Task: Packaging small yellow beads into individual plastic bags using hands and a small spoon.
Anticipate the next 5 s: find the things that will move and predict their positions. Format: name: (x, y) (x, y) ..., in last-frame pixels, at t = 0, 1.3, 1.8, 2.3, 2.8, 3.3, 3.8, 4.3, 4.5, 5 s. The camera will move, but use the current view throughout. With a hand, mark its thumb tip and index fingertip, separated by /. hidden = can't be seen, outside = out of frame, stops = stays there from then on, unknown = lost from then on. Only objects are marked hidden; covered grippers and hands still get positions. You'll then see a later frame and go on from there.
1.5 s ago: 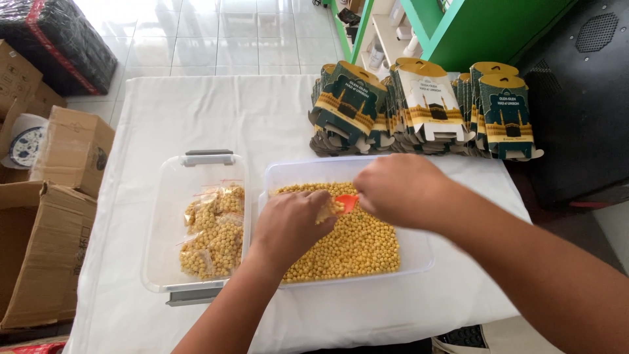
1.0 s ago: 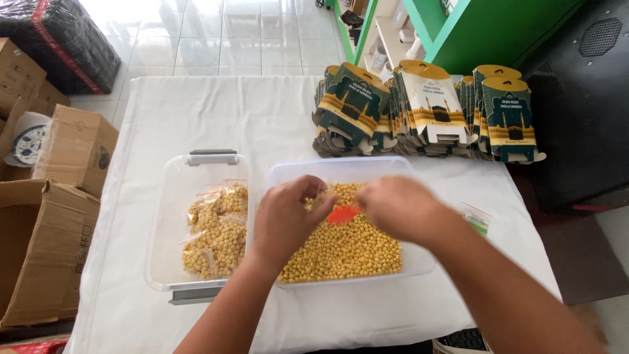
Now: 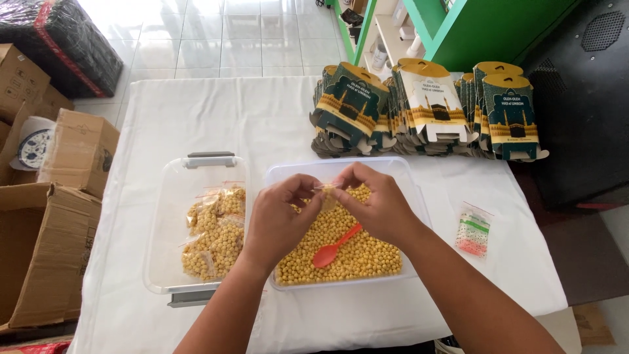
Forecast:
small clear zip bag: (326, 197) (328, 200) (327, 206) (321, 199) (216, 225) (216, 225) (216, 225) hidden hidden hidden
small clear zip bag: hidden hidden hidden hidden (237, 315) (236, 316) (216, 335) (315, 225) (321, 204) (324, 200)
left hand: (325, 196)/(321, 191) (321, 193)/(323, 195) (318, 195)/(319, 200) (309, 184)/(310, 187) (209, 210)/(197, 180) (242, 308)/(223, 308) (224, 327)/(217, 320) (319, 227)/(293, 168) (324, 209)/(302, 143) (316, 204)/(292, 146)
right hand: (329, 193)/(337, 189) (334, 193)/(337, 195) (329, 195)/(336, 199) (332, 188)/(336, 189) (325, 199)/(333, 198) (333, 203)/(341, 205) (331, 205)/(341, 205) (321, 222)/(323, 216) (332, 200)/(335, 196) (336, 200)/(337, 202)

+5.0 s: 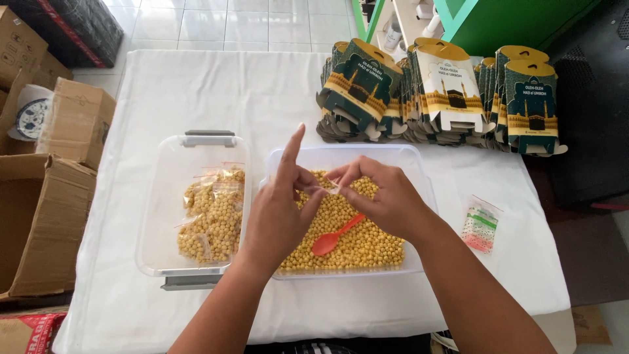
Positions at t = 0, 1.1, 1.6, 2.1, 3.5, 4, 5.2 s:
left hand: (321, 193)/(300, 129) (317, 197)/(329, 150) (340, 200)/(329, 199) (337, 195)/(335, 190) (330, 192)/(331, 196) (330, 198)/(322, 204) (341, 202)/(334, 172)
right hand: (343, 190)/(344, 192) (336, 196)/(342, 184) (330, 207)/(342, 207) (337, 196)/(337, 197) (333, 190)/(338, 198) (330, 195)/(340, 203) (340, 187)/(340, 187)

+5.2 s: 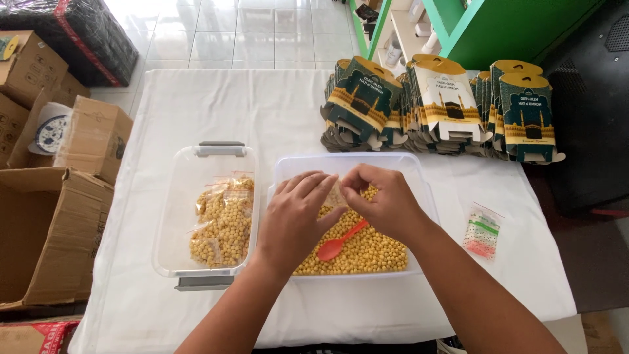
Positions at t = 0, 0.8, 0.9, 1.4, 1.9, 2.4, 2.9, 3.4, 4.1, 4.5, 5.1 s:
red plastic spoon: (338, 244) (338, 244) (338, 244) (338, 244) (339, 233) (354, 250) (374, 207) (347, 199) (367, 255) (366, 233) (364, 201)
small clear zip bag: (335, 195) (333, 197) (333, 198) (331, 199) (328, 197) (326, 207) (329, 207) (329, 211) (330, 204) (330, 210) (334, 212)
left hand: (343, 206)/(336, 178) (342, 209)/(336, 181) (343, 209)/(338, 182) (339, 209)/(334, 183) (343, 204)/(331, 181) (342, 214)/(336, 189) (345, 219)/(337, 190) (343, 220)/(335, 193) (340, 213)/(333, 189) (341, 218)/(333, 196) (345, 226)/(336, 199)
right hand: (342, 191)/(343, 192) (338, 194)/(342, 194) (339, 195)/(341, 196) (355, 216)/(350, 215) (355, 231)/(354, 230) (374, 241)/(368, 245) (393, 194)/(389, 205) (371, 190)/(376, 199) (383, 246)/(379, 252) (380, 225)/(374, 231) (380, 192)/(382, 201)

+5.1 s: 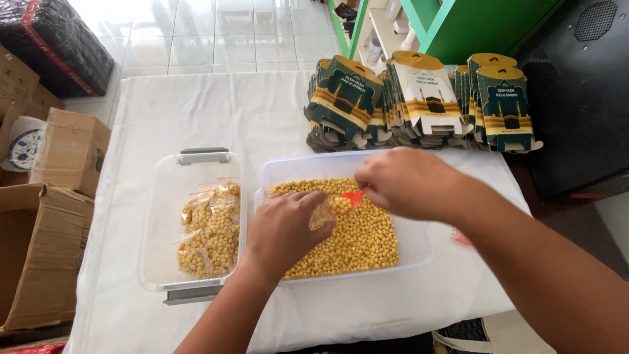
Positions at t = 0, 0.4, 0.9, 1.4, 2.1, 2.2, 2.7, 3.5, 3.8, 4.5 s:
red plastic spoon: (352, 199) (344, 198) (346, 230) (343, 248) (355, 195) (348, 197) (337, 233) (337, 239) stops
small clear zip bag: (322, 212) (322, 212) (326, 193) (324, 196) (331, 204) (328, 205) (317, 191) (327, 190) (331, 189) (336, 187)
left hand: (334, 225)/(324, 198) (331, 225)/(323, 198) (341, 199)/(330, 178) (338, 204)/(326, 181) (342, 215)/(332, 191) (338, 213)/(332, 191) (335, 191)/(318, 184) (322, 182)/(325, 180) (330, 188)/(329, 173) (327, 192)/(323, 192)
right hand: (367, 189)/(369, 197) (362, 193)/(374, 201) (365, 216)/(364, 223) (358, 236)/(353, 239) (371, 184)/(382, 193) (369, 187)/(376, 193) (349, 226)/(352, 231) (332, 179)/(332, 177) (338, 177)/(334, 178) (346, 173)/(345, 176)

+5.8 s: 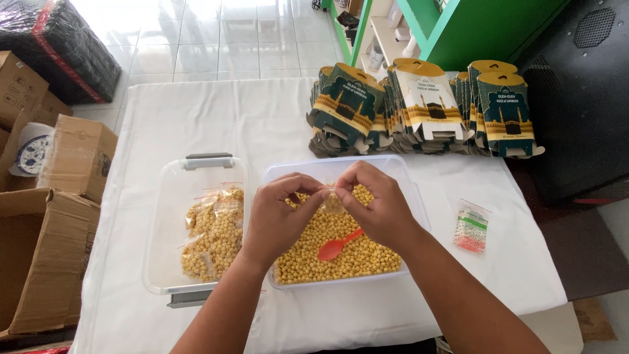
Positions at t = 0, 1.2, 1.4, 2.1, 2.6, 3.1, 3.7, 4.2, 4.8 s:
small clear zip bag: (332, 200) (325, 199) (305, 189) (210, 223) (210, 223) (210, 223) hidden hidden hidden
small clear zip bag: hidden hidden hidden (237, 317) (247, 315) (239, 339) (320, 196) (330, 194) (331, 193)
left hand: (326, 192)/(326, 193) (313, 188)/(313, 191) (290, 177)/(291, 175) (249, 322)/(246, 325) (250, 312)/(248, 311) (247, 335)/(240, 335) (327, 199)/(323, 141) (333, 193)/(331, 192) (339, 199)/(330, 190)
right hand: (337, 189)/(338, 192) (338, 189)/(341, 192) (335, 189)/(342, 183) (337, 193)/(343, 191) (336, 198)/(343, 193) (331, 200)/(340, 198) (328, 196)/(330, 194) (330, 198)/(336, 195) (333, 189)/(340, 191)

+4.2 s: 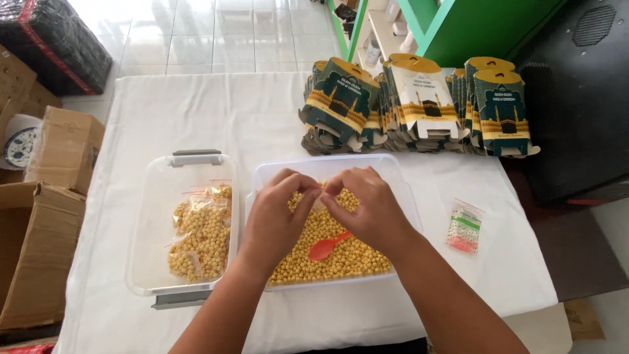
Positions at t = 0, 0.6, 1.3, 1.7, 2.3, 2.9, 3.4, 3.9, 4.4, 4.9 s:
red plastic spoon: (328, 246) (328, 246) (328, 246) (328, 246) (328, 246) (328, 246) (328, 246) (328, 246) (325, 248) (296, 198)
small clear zip bag: (320, 195) (321, 193) (321, 194) (321, 197) (324, 196) (326, 198) (329, 194) (330, 196) (309, 194) (301, 186)
left hand: (323, 194)/(321, 192) (329, 199)/(320, 190) (321, 198)/(319, 203) (321, 205)/(317, 216) (330, 212)/(330, 178) (334, 210)/(332, 188) (331, 214)/(335, 199) (329, 216)/(334, 200) (322, 205)/(312, 175) (318, 190)/(299, 163)
right hand: (320, 199)/(326, 195) (324, 189)/(331, 191) (319, 195)/(324, 204) (319, 198)/(327, 214) (327, 196)/(336, 204) (325, 200)/(333, 185) (330, 207)/(323, 182) (324, 209)/(323, 186) (345, 233)/(341, 236) (319, 196)/(325, 205)

